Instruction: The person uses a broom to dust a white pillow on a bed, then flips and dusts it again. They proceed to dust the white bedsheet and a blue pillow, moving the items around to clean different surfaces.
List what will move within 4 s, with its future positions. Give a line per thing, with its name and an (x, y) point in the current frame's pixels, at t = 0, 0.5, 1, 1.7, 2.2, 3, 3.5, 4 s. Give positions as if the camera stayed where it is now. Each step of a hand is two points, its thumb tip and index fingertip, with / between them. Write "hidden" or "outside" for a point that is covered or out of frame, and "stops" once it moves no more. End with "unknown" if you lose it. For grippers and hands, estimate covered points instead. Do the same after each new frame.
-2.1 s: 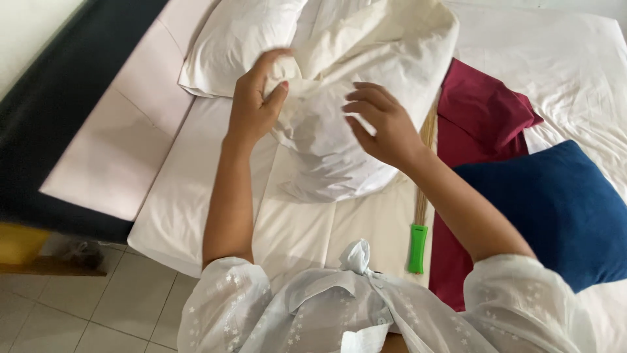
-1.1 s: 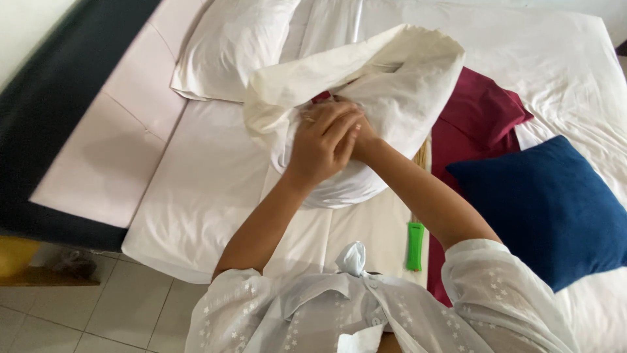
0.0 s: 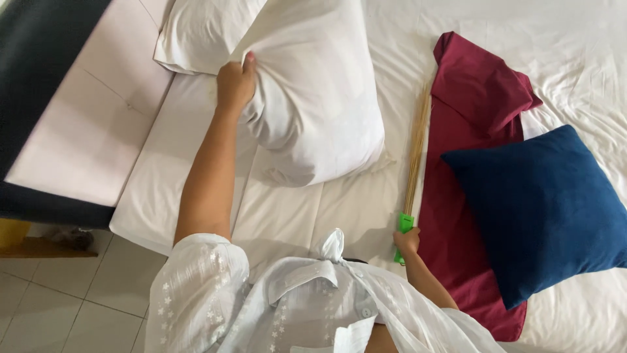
white pillow: (312, 88) (325, 86) (303, 141) (300, 139) stops
stick broom with green handle: (414, 172) (415, 171) (323, 111) (271, 97) (347, 125) (366, 129) (369, 156) (312, 120)
left hand: (251, 52)/(247, 80) (225, 11)/(228, 27) (243, 188)/(227, 187) (278, 176)/(249, 162) (276, 174)/(248, 163) (253, 184)/(229, 200) (241, 193)/(224, 213) (220, 162)/(221, 181)
right hand: (397, 234)/(410, 231) (399, 234)/(403, 235) (361, 202)/(374, 186) (351, 192)/(358, 174) (382, 183)/(397, 170) (378, 218)/(391, 214) (382, 212)/(391, 217) (370, 203)/(382, 202)

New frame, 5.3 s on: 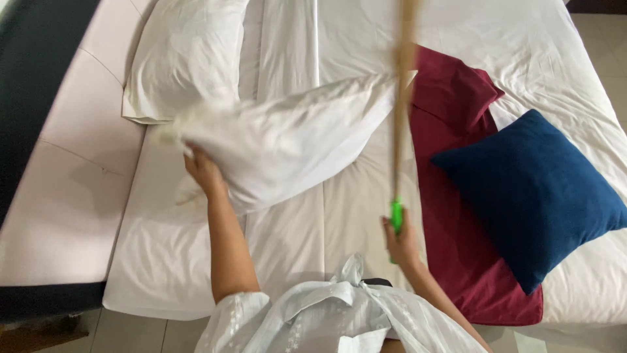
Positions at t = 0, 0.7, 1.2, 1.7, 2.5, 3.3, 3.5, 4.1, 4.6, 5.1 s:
white pillow: (289, 142) (283, 159) (296, 168) (311, 223) (311, 227) (306, 170) (306, 184) (304, 183) (306, 183) (302, 187)
stick broom with green handle: (401, 123) (365, 127) (407, 121) (464, 144) (408, 160) (415, 99) (432, 105) (400, 142) (361, 152) (340, 142)
left hand: (195, 143)/(197, 138) (183, 200)/(193, 202) (200, 221)/(206, 220) (229, 274)/(235, 271) (234, 264)/(242, 276) (222, 215)/(229, 225) (224, 231)/(233, 236) (240, 242)/(246, 250) (238, 276)/(244, 285) (247, 275)/(251, 286)
right hand: (382, 221)/(392, 209) (384, 220)/(395, 211) (411, 204)/(420, 204) (432, 196)/(437, 199) (404, 217)/(402, 213) (402, 172)/(407, 161) (406, 169)/(413, 168) (387, 223)/(392, 223) (372, 222)/(380, 215) (352, 195)/(359, 179)

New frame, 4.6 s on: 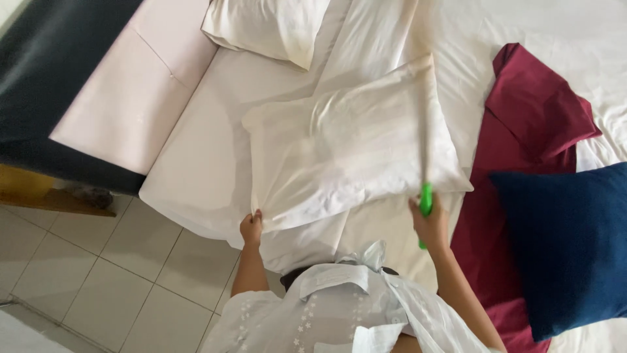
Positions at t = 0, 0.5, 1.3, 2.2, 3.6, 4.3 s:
stick broom with green handle: (425, 132) (411, 113) (336, 124) (362, 126) (477, 148) (511, 148)
single thin broom stick: hidden (280, 160) (243, 159) (381, 123) (563, 236) (553, 265)
left hand: (258, 211)/(261, 220) (266, 213)/(266, 224) (255, 151)/(259, 151) (375, 140)/(388, 142) (429, 191)/(444, 189) (425, 190)/(439, 182)
right hand: (408, 206)/(418, 203) (401, 171)/(414, 158) (343, 197)/(341, 200) (366, 200)/(370, 186) (520, 230)/(505, 224) (476, 231)/(464, 223)

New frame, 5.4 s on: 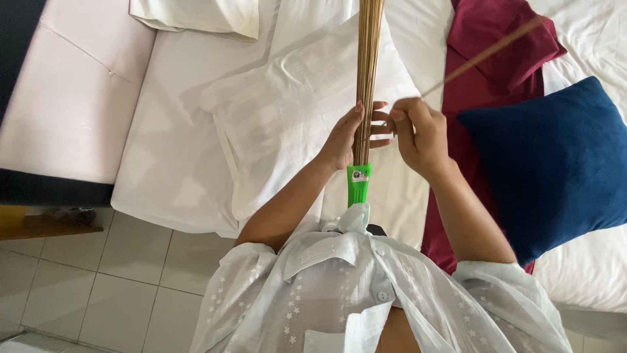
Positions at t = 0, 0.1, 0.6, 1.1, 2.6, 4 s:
stick broom with green handle: (365, 88) (366, 89) (352, 93) (340, 101) (375, 121) (363, 136)
single thin broom stick: (468, 66) (442, 48) (364, 65) hidden hidden hidden
left hand: (361, 102)/(383, 105) (362, 99)/(382, 103) (350, 116)/(362, 117) (339, 123)/(350, 126) (260, 180)/(246, 195) (260, 176)/(244, 194)
right hand: (395, 108)/(394, 115) (392, 94)/(389, 103) (357, 114)/(359, 123) (344, 140)/(348, 148) (374, 187)/(384, 164) (370, 203)/(377, 205)

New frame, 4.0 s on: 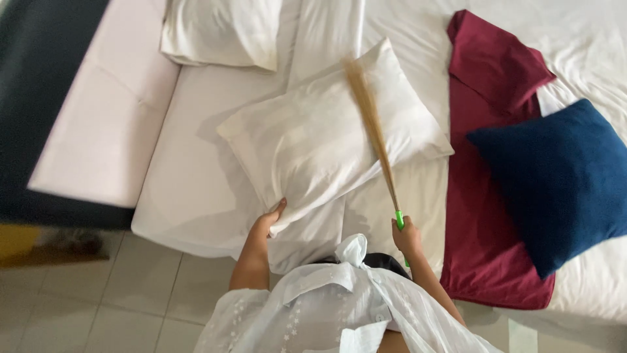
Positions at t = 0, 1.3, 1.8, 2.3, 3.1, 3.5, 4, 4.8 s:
white pillow: (333, 137) (235, 156) (213, 133) (220, 156) (219, 123) (199, 117) stops
stick broom with green handle: (382, 157) outside (290, 115) (288, 121) (271, 69) (286, 92) (385, 159) (433, 180)
left hand: (287, 197)/(268, 216) (14, 40)/(61, 43) (100, 37)/(119, 61) (154, 160)/(155, 173) (156, 122)/(158, 132) (188, 135)/(167, 120) (253, 198)/(258, 173) (298, 227)/(286, 204)
right hand: (393, 220)/(400, 222) (320, 144)/(321, 144) (281, 165)/(284, 168) (268, 163)/(274, 164) (249, 128)/(253, 125) (282, 142)/(287, 145) (358, 193)/(360, 196) (427, 259)/(437, 262)

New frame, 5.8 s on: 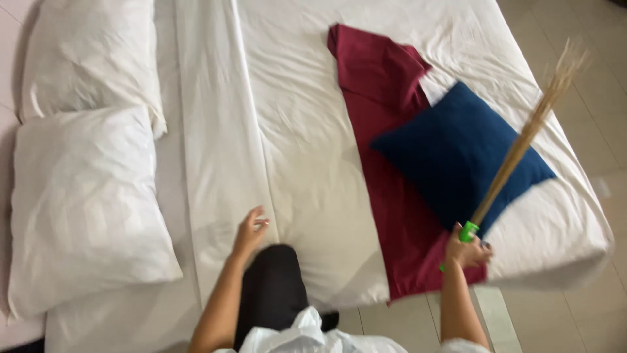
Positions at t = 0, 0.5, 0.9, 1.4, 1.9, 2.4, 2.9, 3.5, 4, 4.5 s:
stick broom with green handle: (511, 162) (279, 78) (323, 83) (272, 95) (347, 100) (285, 119) (279, 87) (373, 28) (340, 48) (293, 77)
left hand: (267, 223)/(261, 208) (246, 152)/(228, 135) (243, 131)/(217, 107) (246, 135)/(219, 112) (248, 137)/(218, 112) (251, 144)/(219, 125) (269, 143)/(234, 126) (271, 145)/(234, 126) (270, 140)/(234, 124) (245, 146)/(225, 137)
right hand: (456, 224)/(468, 238) (287, 136)/(295, 126) (319, 122)/(324, 124) (299, 132)/(306, 131) (336, 145)/(345, 144) (339, 164)/(338, 156) (294, 129)/(302, 124) (355, 58)/(354, 63) (327, 91)/(331, 89) (319, 120)/(320, 119)

